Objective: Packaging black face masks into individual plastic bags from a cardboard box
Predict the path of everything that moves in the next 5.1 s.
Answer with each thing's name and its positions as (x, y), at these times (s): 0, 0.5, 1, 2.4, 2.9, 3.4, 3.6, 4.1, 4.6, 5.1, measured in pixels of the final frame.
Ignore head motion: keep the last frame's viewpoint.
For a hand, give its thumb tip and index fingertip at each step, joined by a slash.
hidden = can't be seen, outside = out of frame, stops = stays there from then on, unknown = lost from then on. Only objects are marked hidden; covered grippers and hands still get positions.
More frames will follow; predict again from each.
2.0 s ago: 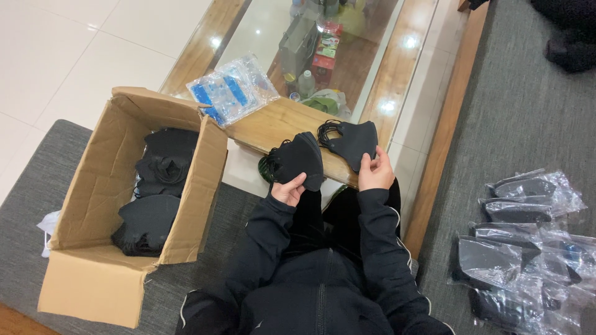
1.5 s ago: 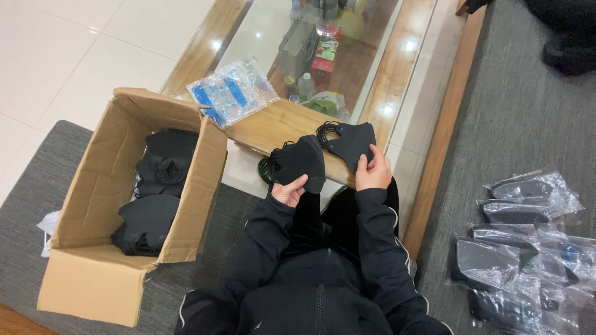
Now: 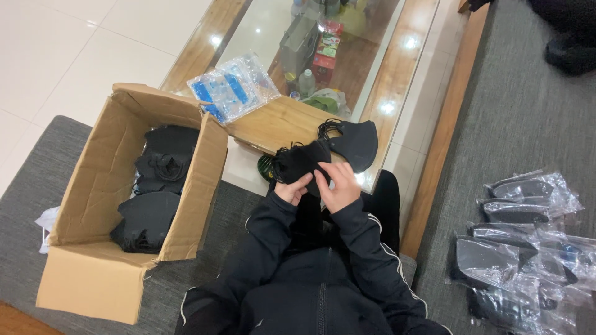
black face mask: hidden (309, 162) (350, 136) (355, 142) (355, 142) (355, 142) (355, 142) (355, 142) hidden hidden
black face mask: hidden hidden hidden hidden hidden hidden hidden (305, 159) (349, 139) (354, 143)
left hand: (315, 175)/(307, 160) (314, 179)/(304, 160) (303, 171)/(293, 158) (307, 172)/(296, 156) (312, 177)/(301, 158) (318, 181)/(308, 162) (318, 181)/(308, 162) (309, 176)/(301, 160) (299, 171)/(290, 157) (303, 172)/(293, 157)
right hand: (315, 170)/(317, 164) (320, 172)/(318, 165) (359, 152)/(362, 150) (352, 158)/(356, 150) (323, 170)/(337, 149) (320, 161)/(327, 141) (318, 164)/(319, 156) (319, 171)/(320, 165) (358, 155)/(364, 151) (366, 155)/(374, 148)

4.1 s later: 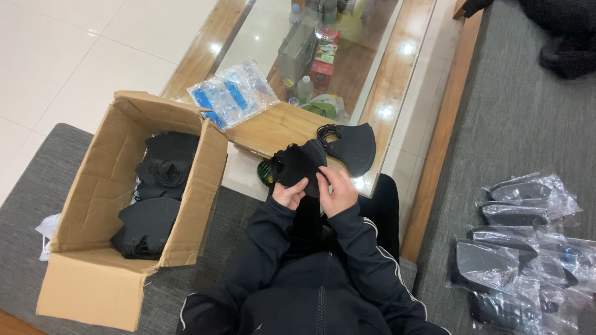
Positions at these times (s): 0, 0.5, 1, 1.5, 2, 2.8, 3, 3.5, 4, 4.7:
black face mask: (304, 162) (348, 141) stops
right hand: (319, 173)/(319, 168) (358, 157)/(363, 153) (365, 157)/(373, 151) (356, 162)/(367, 143) (343, 167)/(354, 146) (343, 169)/(356, 146) (343, 170)/(356, 147) (345, 170)/(357, 146) (345, 168)/(358, 144) (321, 173)/(335, 147)

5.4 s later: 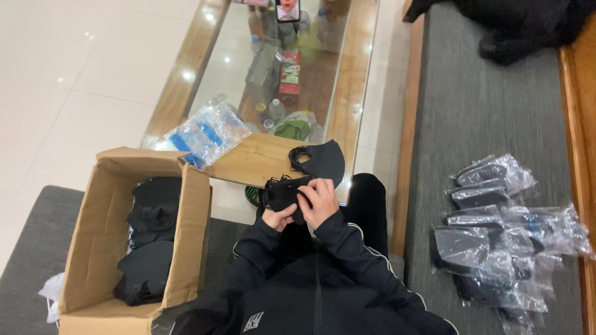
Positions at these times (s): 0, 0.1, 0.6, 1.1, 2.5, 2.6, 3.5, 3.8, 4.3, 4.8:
bunch of black face masks: (285, 195) (283, 194) (275, 192) (267, 187) (262, 197) (261, 196) (265, 201) (267, 201) (283, 204) (281, 208)
black face mask: hidden (291, 187) (287, 174) (319, 157) (317, 162) (318, 162) (321, 162) (318, 167) stops
left hand: (298, 204)/(293, 190) (295, 202)/(289, 190) (283, 197)/(276, 185) (274, 196)/(267, 184) (270, 203)/(260, 192) (269, 203)/(260, 191) (271, 206)/(263, 195) (274, 204)/(267, 192) (292, 213)/(285, 196) (295, 214)/(288, 201)
right hand: (299, 193)/(299, 189) (297, 200)/(297, 193) (301, 178)/(304, 174) (333, 165)/(338, 158) (328, 167)/(335, 156) (328, 167)/(335, 156) (333, 167)/(339, 156) (330, 173)/(335, 160) (295, 204)/(300, 180) (294, 196)/(294, 192)

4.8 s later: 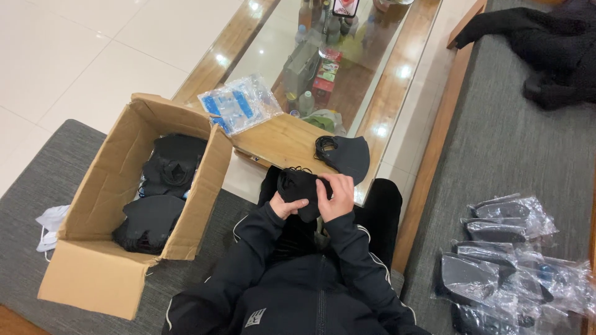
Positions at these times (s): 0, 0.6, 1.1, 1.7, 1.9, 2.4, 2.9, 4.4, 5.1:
bunch of black face masks: (299, 191) (289, 184) (288, 172) (291, 173) (291, 173) (291, 175) (297, 177) (289, 179) (292, 176)
black face mask: hidden (300, 171) (347, 153) (347, 153) (347, 154) (347, 154) (348, 156) (348, 156) hidden
black face mask: hidden hidden hidden hidden hidden hidden hidden (299, 171) (346, 151)
left hand: (309, 201)/(304, 187) (301, 188)/(293, 173) (292, 179)/(284, 166) (297, 183)/(288, 168) (296, 183)/(289, 167) (295, 180)/(290, 167) (302, 188)/(293, 171) (300, 191)/(290, 173) (297, 188)/(288, 171)
right hand: (317, 179)/(318, 175) (314, 187)/(311, 182) (353, 170)/(363, 165) (354, 169)/(367, 157) (352, 169)/(361, 159) (355, 170)/(367, 157) (315, 186)/(325, 168) (311, 186)/(310, 181) (353, 167)/(353, 166)

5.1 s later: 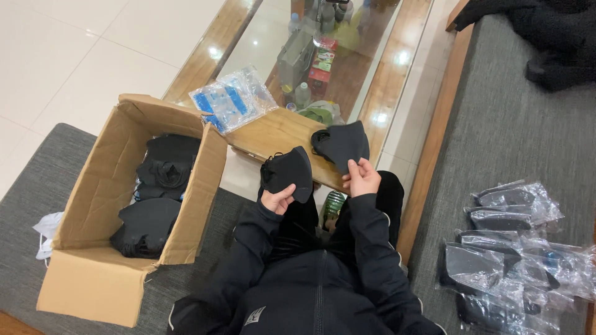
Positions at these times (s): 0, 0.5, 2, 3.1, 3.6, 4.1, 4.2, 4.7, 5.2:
bunch of black face masks: (289, 173) (288, 173) (297, 184) (287, 177) (284, 170) (285, 170) (285, 171) (286, 171) (288, 175)
black face mask: hidden hidden hidden (294, 170) (342, 146) (345, 149) stops
left hand: (294, 185)/(284, 168) (295, 185)/(284, 167) (309, 192)/(300, 177) (300, 188)/(291, 171) (291, 181)/(284, 167) (292, 180)/(285, 167) stops
right hand: (351, 161)/(351, 160) (357, 163)/(368, 155) (313, 174)/(318, 154) (310, 183)/(307, 177) (353, 162)/(358, 157) (357, 163)/(367, 155) (359, 163)/(370, 155) (349, 164)/(357, 154) (324, 171)/(326, 159)

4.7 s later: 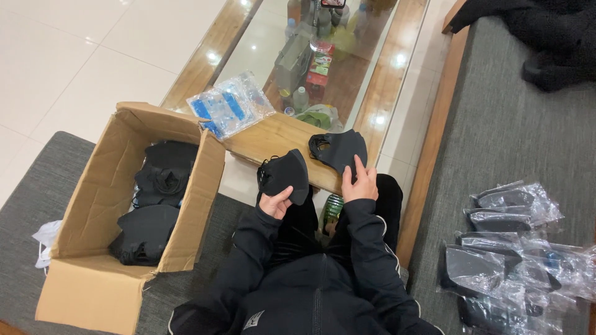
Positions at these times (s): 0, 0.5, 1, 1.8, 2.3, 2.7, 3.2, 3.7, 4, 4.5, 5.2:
bunch of black face masks: (285, 175) (288, 179) (293, 187) (285, 182) (283, 175) (284, 175) (286, 176) (287, 176) (291, 181) (297, 186) (288, 179)
black face mask: hidden hidden hidden (291, 173) (338, 146) (344, 151) stops
left hand: (292, 186)/(284, 171) (294, 188)/(284, 171) (305, 194)/(297, 177) (295, 189)/(288, 175) (289, 183)/(282, 171) (291, 183)/(283, 171) (291, 183)/(285, 171) (293, 182)/(287, 170) (299, 187)/(294, 175) (306, 196)/(302, 183) (298, 190)/(291, 175)
right hand: (348, 168)/(355, 158) (323, 175)/(324, 163) (306, 176)/(309, 171) (306, 187)/(303, 180) (345, 165)/(348, 163) (350, 166)/(363, 160) (349, 167)/(358, 155) (349, 167)/(360, 155) (309, 181)/(319, 160) (313, 182)/(321, 159) (301, 193)/(303, 185)

